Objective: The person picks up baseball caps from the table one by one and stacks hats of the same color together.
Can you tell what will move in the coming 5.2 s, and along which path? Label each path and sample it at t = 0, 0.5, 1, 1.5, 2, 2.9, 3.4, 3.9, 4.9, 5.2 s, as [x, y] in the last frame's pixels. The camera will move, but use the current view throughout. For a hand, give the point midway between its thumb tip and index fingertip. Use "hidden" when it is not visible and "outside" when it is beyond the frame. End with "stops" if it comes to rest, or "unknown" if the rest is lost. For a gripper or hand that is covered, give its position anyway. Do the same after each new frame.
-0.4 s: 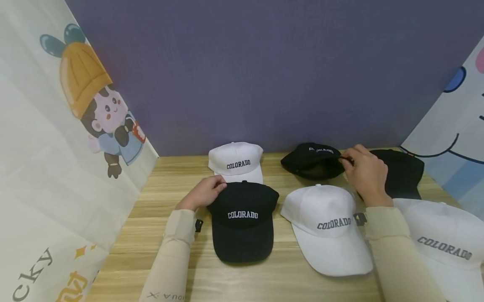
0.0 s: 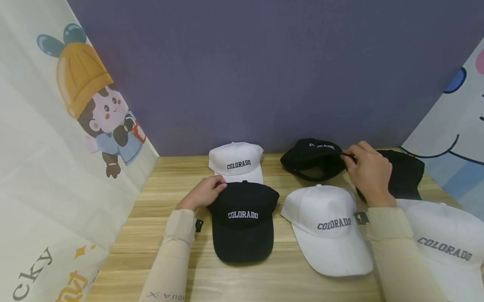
black COLORADO baseball cap: [312, 158] [312, 152] [310, 145] [307, 143] [304, 143] [290, 156] [276, 163] [262, 176] [242, 198] [239, 201]
right hand: [349, 154] [351, 148] [354, 142] [356, 139] [356, 138] [351, 145] [338, 154] [322, 163] [295, 185] [288, 188]

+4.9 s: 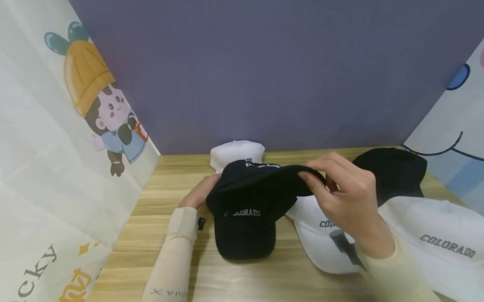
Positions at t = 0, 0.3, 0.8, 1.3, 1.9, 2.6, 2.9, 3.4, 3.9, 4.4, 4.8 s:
black COLORADO baseball cap: [256, 186] [253, 189] [251, 192] [248, 194] [244, 196] [240, 200] [240, 204] [242, 210] [243, 213] stops
right hand: [306, 172] [299, 175] [291, 179] [282, 185] [274, 191] [267, 207] [266, 221] [267, 235] [267, 244] stops

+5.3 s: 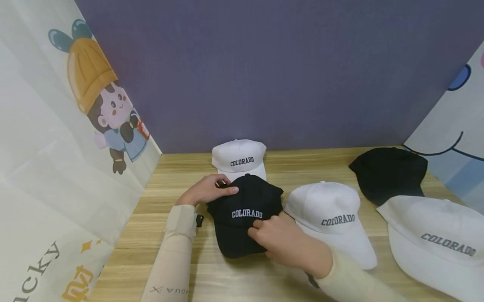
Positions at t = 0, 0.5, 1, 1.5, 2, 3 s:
right hand: [266, 244] [259, 244] [257, 246] [261, 255] [275, 215] [368, 176]

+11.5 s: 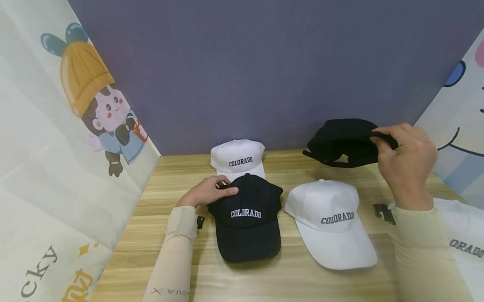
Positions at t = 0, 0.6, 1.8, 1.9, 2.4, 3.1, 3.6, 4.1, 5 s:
plain black baseball cap: [347, 143] [335, 148] [317, 149] [315, 149] [301, 158] [285, 167] [275, 177] [267, 186] [251, 193]
right hand: [381, 130] [373, 133] [354, 136] [353, 137] [343, 144] [325, 156] [314, 164] [303, 173] [284, 188]

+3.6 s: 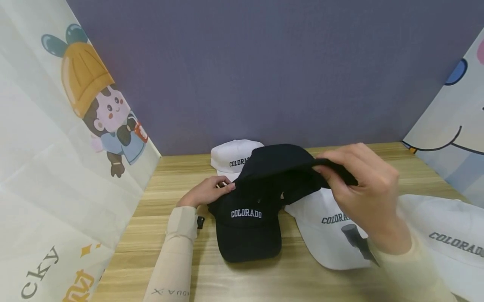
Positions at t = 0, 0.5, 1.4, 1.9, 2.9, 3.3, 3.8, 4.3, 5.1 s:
plain black baseball cap: [281, 174] [275, 182] [259, 189] [258, 188] [244, 192] [241, 193] [239, 195] [239, 198] [239, 205]
right hand: [319, 160] [309, 169] [291, 184] [293, 185] [271, 194] [264, 198] [259, 203] [258, 215] [251, 231]

